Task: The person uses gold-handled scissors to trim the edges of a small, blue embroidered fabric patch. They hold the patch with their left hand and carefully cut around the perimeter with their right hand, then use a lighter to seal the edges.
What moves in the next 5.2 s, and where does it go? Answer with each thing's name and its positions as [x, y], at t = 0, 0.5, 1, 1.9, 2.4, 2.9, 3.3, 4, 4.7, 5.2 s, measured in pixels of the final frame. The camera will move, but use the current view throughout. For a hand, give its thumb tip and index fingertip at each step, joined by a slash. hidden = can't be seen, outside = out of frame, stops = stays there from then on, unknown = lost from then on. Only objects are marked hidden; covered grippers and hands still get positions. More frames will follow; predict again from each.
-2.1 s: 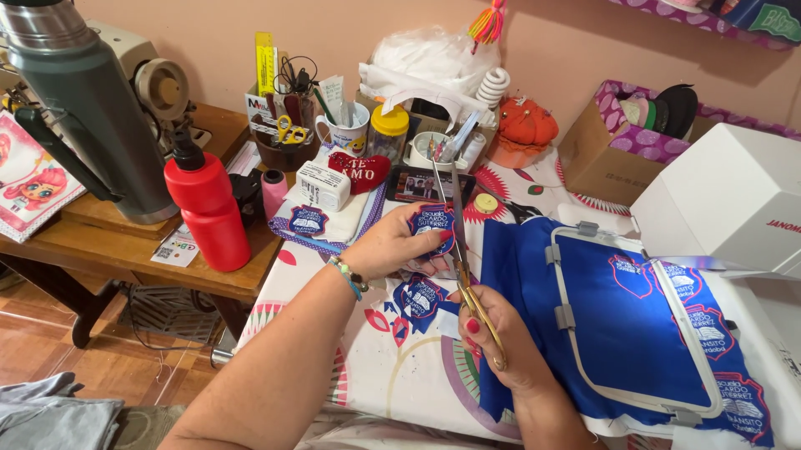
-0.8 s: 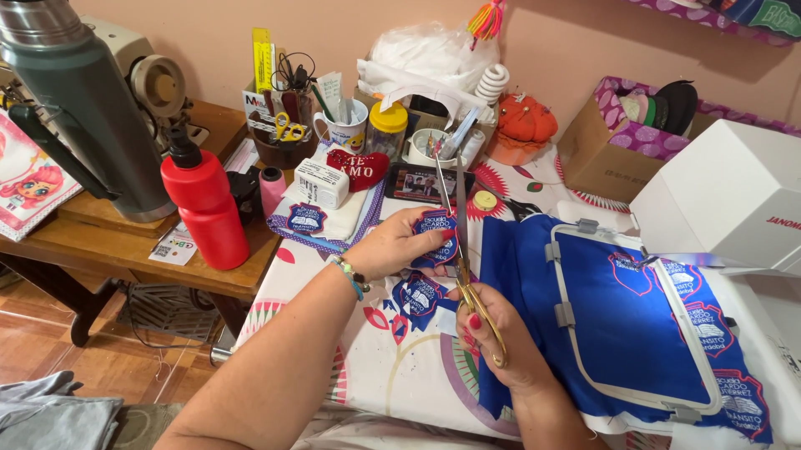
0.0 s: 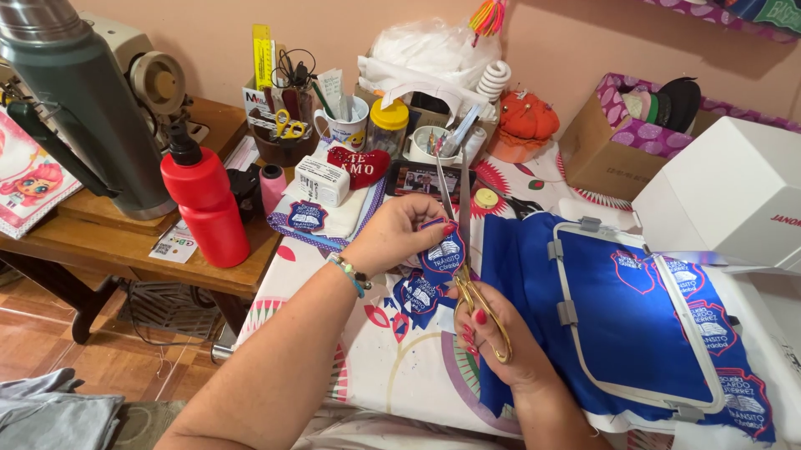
gold-handled scissors: [464, 269] [472, 268] [473, 271] [475, 262] [507, 247] [518, 244] [521, 244] [463, 263] stops
blue embroidered patch: [441, 249] [453, 253] [453, 253] [445, 262] [457, 282] [461, 284] [467, 276] [432, 202] [441, 207] [443, 209]
left hand: [449, 229]/[446, 227] [459, 228]/[453, 233] [457, 226]/[453, 233] [457, 233]/[452, 237] [468, 263]/[469, 259] [471, 284]/[475, 271] [473, 278]/[464, 274] [438, 208]/[436, 202] [446, 215]/[443, 214] [448, 217]/[446, 214]
right hand: [474, 310]/[447, 295] [480, 307]/[450, 300] [474, 305]/[463, 308] [472, 304]/[460, 290] [477, 290]/[486, 272] [482, 288]/[495, 269] [483, 287]/[499, 267] [458, 307]/[449, 279] [457, 306]/[450, 284] [469, 304]/[447, 286]

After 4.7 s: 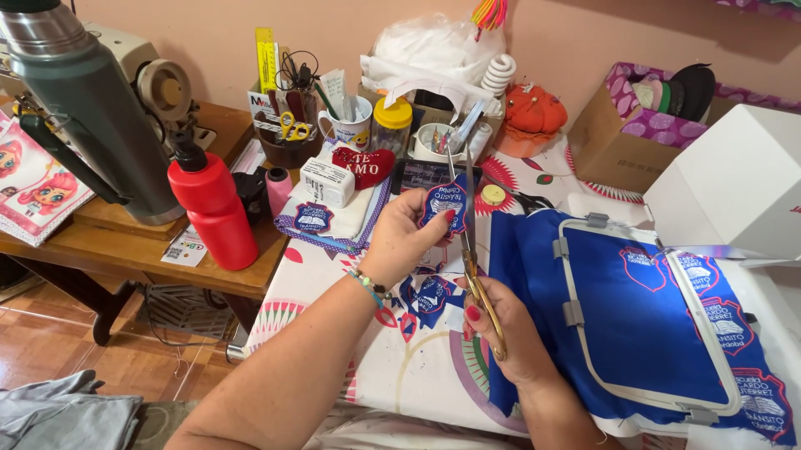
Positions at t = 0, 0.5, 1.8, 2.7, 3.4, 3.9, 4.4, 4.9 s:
left hand: [451, 214]/[448, 213] [453, 216]/[451, 213] [449, 214]/[450, 209] [447, 221]/[444, 224] [451, 225]/[446, 227] [460, 229]/[457, 224] stops

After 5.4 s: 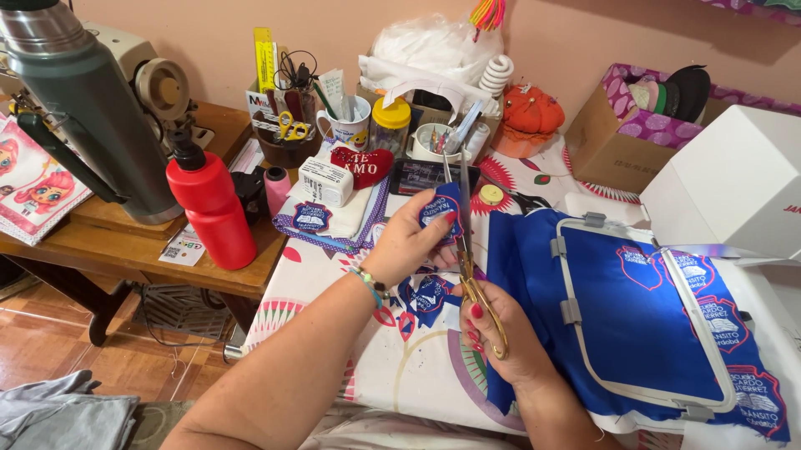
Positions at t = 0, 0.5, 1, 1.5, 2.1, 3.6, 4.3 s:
gold-handled scissors: [467, 262] [472, 262] [468, 261] [470, 263] [469, 262] [440, 356] [453, 368]
blue embroidered patch: [442, 214] [450, 224] [442, 223] [447, 230] [438, 228] [409, 333] [422, 344]
left hand: [451, 216]/[454, 205] [458, 224]/[465, 215] [451, 215]/[459, 210] [458, 220]/[466, 218] [452, 222]/[458, 222] [421, 324]/[427, 323] [432, 329]/[438, 323]
right hand: [468, 304]/[454, 293] [473, 302]/[456, 292] [469, 304]/[457, 292] [472, 305]/[458, 290] [472, 308]/[459, 293] [453, 428]/[444, 389] [468, 446]/[454, 398]

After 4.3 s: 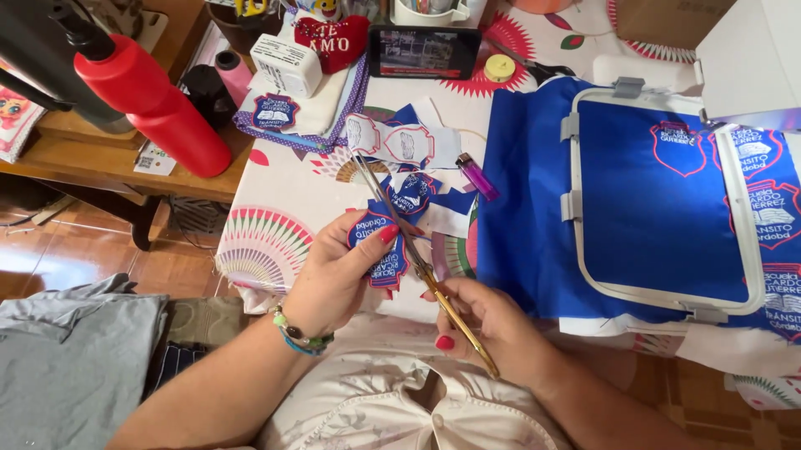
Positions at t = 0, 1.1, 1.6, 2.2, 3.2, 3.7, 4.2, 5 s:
gold-handled scissors: [424, 271] [431, 267] [431, 267] [435, 268] [435, 254] [435, 253] [437, 259] [444, 262]
blue embroidered patch: [378, 250] [380, 239] [379, 237] [383, 238] [388, 232] [379, 235] [372, 237] [366, 236]
left hand: [389, 234]/[399, 226] [396, 233]/[396, 224] [392, 230]/[391, 227] [396, 228]/[401, 223] [401, 220]/[400, 218] [392, 218]/[393, 227] [387, 228]/[395, 223] [373, 214]/[380, 223]
right hand: [434, 348]/[426, 301] [447, 340]/[431, 295] [445, 339]/[430, 296] [450, 331]/[434, 291] [452, 313]/[432, 281] [453, 313]/[438, 282] [451, 317]/[442, 289] [455, 316]/[448, 290]

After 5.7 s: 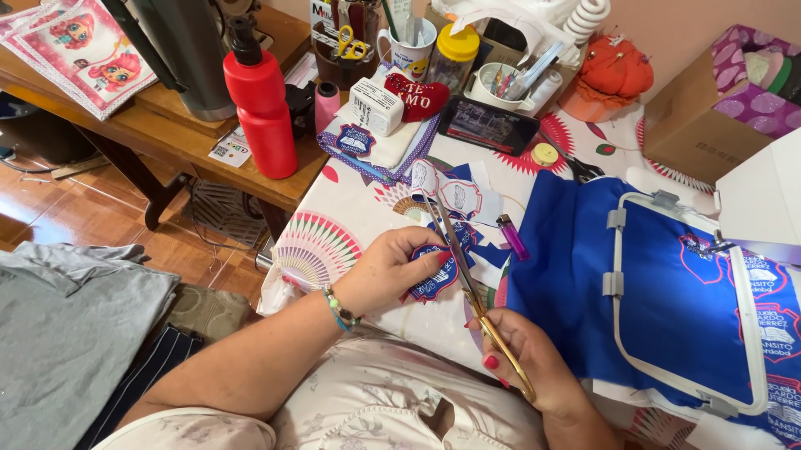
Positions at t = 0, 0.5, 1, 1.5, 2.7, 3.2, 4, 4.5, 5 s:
gold-handled scissors: [473, 301] [474, 304] [471, 296] [469, 294] [472, 282] [424, 266] stops
blue embroidered patch: [432, 271] [428, 270] [441, 280] [441, 276] [419, 253] [400, 245] [457, 240] [463, 242] [466, 244]
purple lighter: [513, 236] [513, 236] [513, 236] [513, 236] [513, 236] [513, 236] [520, 224] [474, 281] [468, 280]
left hand: [448, 255]/[450, 264] [443, 247]/[442, 266] [453, 258]/[452, 275] [451, 254]/[457, 268] [421, 237]/[426, 240] [410, 244]/[410, 229] [458, 241]/[458, 225] [459, 236]/[456, 233] [466, 237]/[461, 236]
right hand: [479, 354]/[469, 327] [479, 358]/[472, 331] [484, 354]/[463, 323] [477, 352]/[460, 325] [461, 333]/[476, 297] [439, 314]/[442, 278] [521, 240]/[525, 216] [474, 254]/[459, 285] [474, 258]/[454, 273]

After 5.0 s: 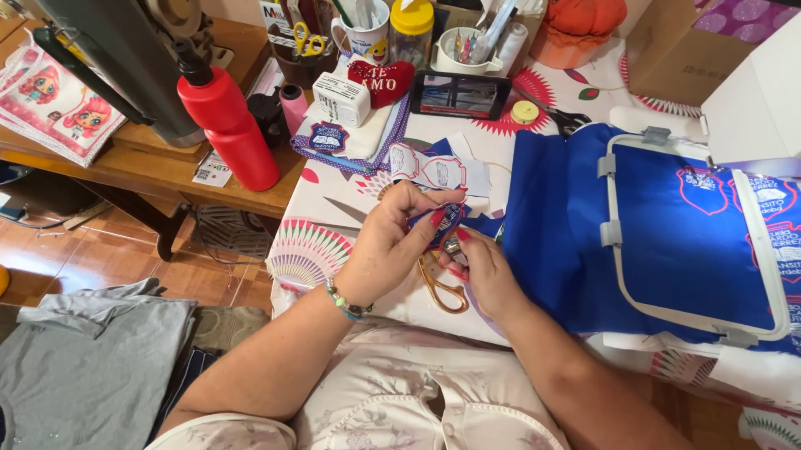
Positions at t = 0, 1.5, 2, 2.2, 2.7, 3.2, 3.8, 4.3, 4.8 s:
blue embroidered patch: [441, 222] [437, 229] [441, 230] [440, 234] [444, 240] [443, 244] [435, 245] [438, 246] [439, 216]
purple lighter: [457, 256] [461, 253] [465, 248] [466, 247] [468, 244] [471, 242] [484, 229] [485, 232] [469, 249]
left hand: [439, 215]/[435, 215] [435, 221]/[433, 219] [438, 224]/[433, 224] [438, 226]/[434, 226] [444, 232]/[440, 231] [443, 235]/[439, 237] [440, 229]/[435, 231] [443, 236]/[443, 222] [440, 214]/[437, 213]
right hand: [460, 234]/[442, 252] [464, 227]/[443, 249] [472, 225]/[449, 237] [472, 221]/[447, 234] [477, 217]/[450, 229] [475, 217]/[452, 238] [500, 209]/[464, 220] [450, 238]/[455, 234] [447, 241]/[450, 252]

